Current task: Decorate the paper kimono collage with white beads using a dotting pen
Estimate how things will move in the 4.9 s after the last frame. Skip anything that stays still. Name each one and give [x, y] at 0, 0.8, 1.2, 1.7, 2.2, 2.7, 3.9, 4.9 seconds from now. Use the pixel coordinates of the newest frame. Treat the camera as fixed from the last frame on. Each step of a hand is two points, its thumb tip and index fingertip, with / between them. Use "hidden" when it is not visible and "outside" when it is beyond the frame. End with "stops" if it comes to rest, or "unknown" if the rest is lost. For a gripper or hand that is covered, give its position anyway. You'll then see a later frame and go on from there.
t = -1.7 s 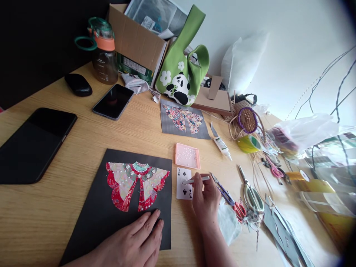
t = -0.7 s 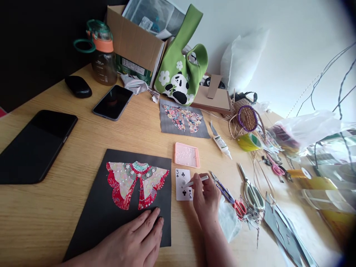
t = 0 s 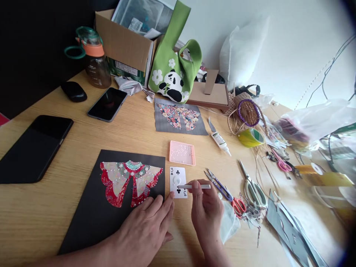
white dotting pen: [194, 187] [189, 183] [189, 185] [189, 184] [216, 187] [208, 261] outside outside
three of clubs playing card: [178, 182] [178, 182] [178, 182] [178, 182] [178, 182] [182, 216] outside [179, 235]
left hand: [175, 232]/[174, 203] [175, 229]/[173, 201] [174, 229]/[173, 202] [175, 228]/[173, 202] [174, 226]/[173, 201] outside/[178, 247] outside outside
right hand: [195, 183]/[190, 189] [189, 180]/[186, 186] [190, 179]/[187, 190] [189, 179]/[186, 187] [211, 182]/[199, 188] [203, 258]/[194, 254] outside outside

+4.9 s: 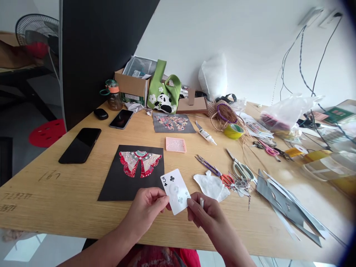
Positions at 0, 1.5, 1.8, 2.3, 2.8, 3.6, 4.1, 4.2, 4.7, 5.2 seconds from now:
white dotting pen: [201, 202] [183, 218] [180, 219] [179, 219] [182, 217] [180, 215] [180, 215] [180, 215] [200, 200] [209, 195]
three of clubs playing card: [176, 191] [171, 178] [171, 178] [171, 178] [172, 178] [172, 178] [173, 179] [173, 179] [171, 177] [182, 178]
left hand: [172, 197]/[169, 211] [171, 184]/[173, 198] [171, 184]/[173, 197] [171, 184]/[173, 198] [171, 184]/[171, 201] [171, 186]/[163, 202] [172, 185]/[164, 201] [172, 185]/[163, 201] [171, 182]/[171, 194] [183, 181]/[181, 188]
right hand: [187, 196]/[189, 215] [181, 208]/[179, 182] [181, 209]/[177, 183] [180, 209]/[175, 184] [177, 201]/[174, 185] [174, 195]/[174, 187] [175, 196]/[173, 190] [175, 196]/[172, 191] [181, 190]/[178, 194] [196, 186]/[188, 187]

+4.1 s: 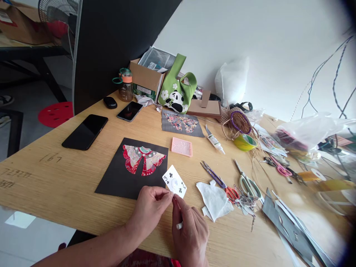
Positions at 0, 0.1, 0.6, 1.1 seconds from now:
white dotting pen: [180, 225] [180, 226] [204, 214] [216, 211]
three of clubs playing card: [175, 182] [175, 183] [174, 180] [185, 183]
left hand: [175, 191]/[163, 206] [175, 190]/[163, 206] [174, 187]/[172, 200] [186, 187]/[182, 194]
right hand: [176, 203]/[175, 196] [176, 203]/[174, 197] [185, 199]/[179, 201] [203, 199]/[192, 196]

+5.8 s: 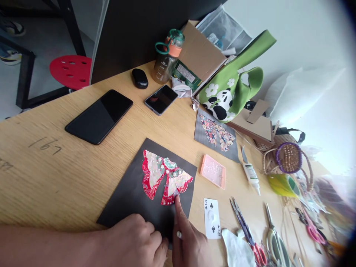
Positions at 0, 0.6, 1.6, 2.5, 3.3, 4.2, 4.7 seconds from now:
white dotting pen: [179, 235] [179, 237] [185, 243] [226, 245] [206, 229] [202, 220] [204, 220]
left hand: [150, 260]/[158, 253] [150, 251]/[159, 233] [152, 246]/[163, 229] [172, 210]/[171, 220] [185, 195]/[184, 204] [186, 197]/[185, 206] [183, 197]/[184, 206]
right hand: [178, 231]/[174, 197] [182, 235]/[175, 197] [188, 239]/[174, 201] [221, 253]/[208, 224] [207, 240]/[190, 223] [203, 238]/[186, 223] [205, 237]/[191, 223]

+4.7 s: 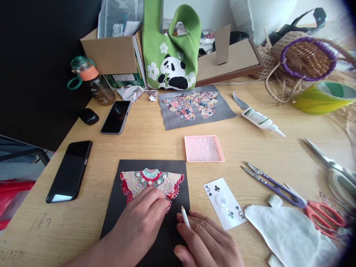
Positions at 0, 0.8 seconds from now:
white dotting pen: [187, 222] [194, 230]
left hand: [164, 205]/[171, 212] [158, 218]/[167, 216]
right hand: [178, 250]/[177, 232] [188, 227]/[173, 220]

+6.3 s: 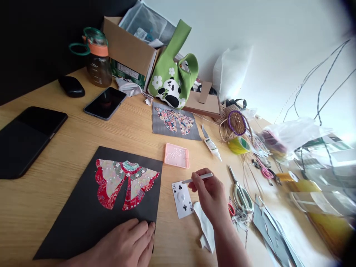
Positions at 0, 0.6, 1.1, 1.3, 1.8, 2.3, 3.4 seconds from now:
white dotting pen: [197, 178] [198, 192] [198, 192] [196, 192] [190, 196] [158, 201] [155, 201]
right hand: [192, 171]/[191, 182] [190, 187]/[190, 198] [190, 186]/[190, 196] [190, 186]/[191, 196] [184, 188]/[185, 199] [153, 197]/[151, 205] [150, 196]/[149, 205]

